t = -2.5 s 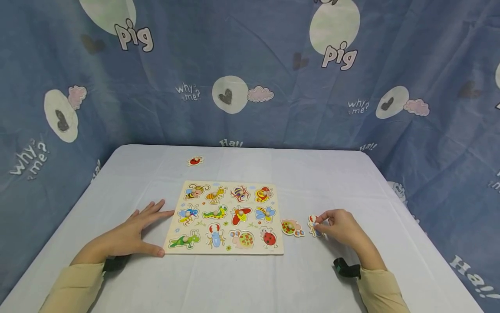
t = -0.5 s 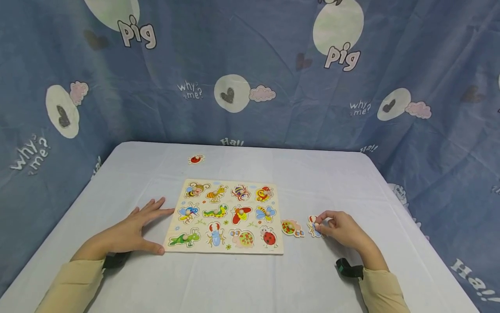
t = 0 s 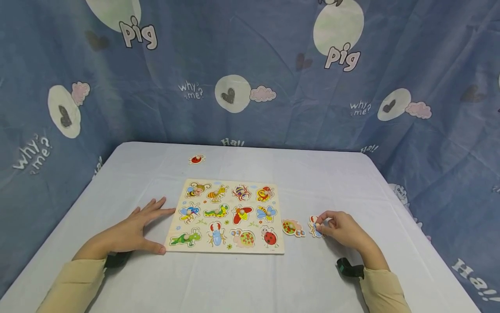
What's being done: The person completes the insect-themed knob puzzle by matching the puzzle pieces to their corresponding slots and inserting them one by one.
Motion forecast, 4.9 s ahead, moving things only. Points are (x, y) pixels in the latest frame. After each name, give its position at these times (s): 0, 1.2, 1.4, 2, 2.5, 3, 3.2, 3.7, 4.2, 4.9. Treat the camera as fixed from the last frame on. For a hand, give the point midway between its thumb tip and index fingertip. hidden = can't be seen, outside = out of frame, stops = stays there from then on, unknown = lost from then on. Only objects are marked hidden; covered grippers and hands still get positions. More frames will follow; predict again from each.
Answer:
blue and red stag beetle puzzle piece: (316, 226) (310, 221) (304, 219) (283, 212) (267, 209) (255, 212) (250, 213) (241, 213) (232, 223) (218, 233)
right hand: (309, 226) (303, 219) (299, 218) (277, 212) (260, 210) (248, 213) (244, 212) (234, 215) (223, 221) (211, 232)

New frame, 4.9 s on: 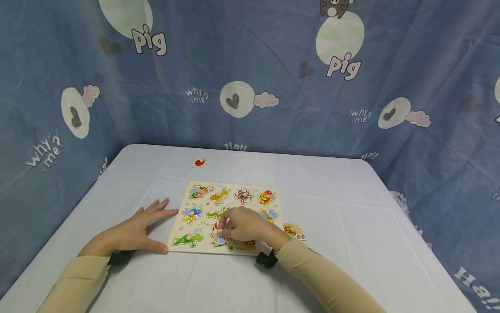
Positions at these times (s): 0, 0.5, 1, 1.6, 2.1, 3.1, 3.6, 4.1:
right hand: (213, 232) (211, 234) (211, 235) (211, 236) (226, 229) (272, 217) (282, 225) (284, 228)

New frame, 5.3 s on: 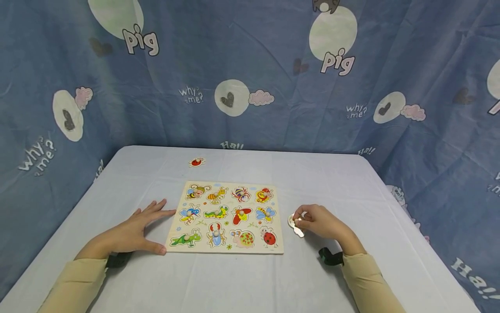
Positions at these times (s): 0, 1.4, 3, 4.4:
snail puzzle piece: (296, 224) (303, 220) (287, 216) (242, 236)
right hand: (287, 222) (296, 216) (281, 214) (237, 234)

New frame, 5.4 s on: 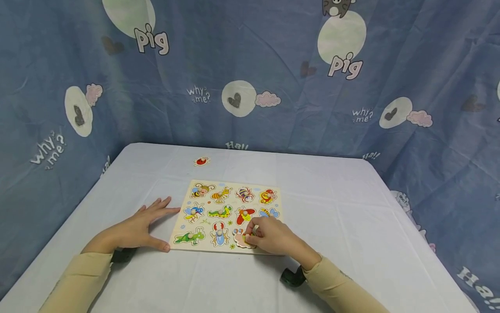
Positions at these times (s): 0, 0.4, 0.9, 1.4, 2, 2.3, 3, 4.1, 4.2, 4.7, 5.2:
right hand: (240, 237) (241, 238) (241, 239) (236, 226) (214, 174) (202, 168) (195, 162) (195, 168) (197, 168) (200, 168) (200, 165)

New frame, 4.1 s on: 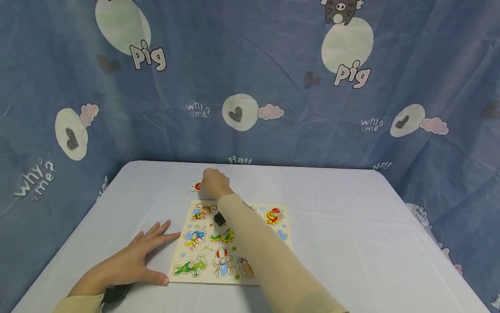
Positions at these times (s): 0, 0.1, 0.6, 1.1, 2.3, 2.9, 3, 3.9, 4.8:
red ladybug puzzle piece: (198, 187) (200, 186) (205, 187) (207, 181) (249, 189) (270, 213) (274, 218) (296, 257) (285, 268)
right hand: (196, 184) (198, 184) (201, 185) (202, 181) (241, 188) (260, 210) (264, 215) (288, 252) (278, 261)

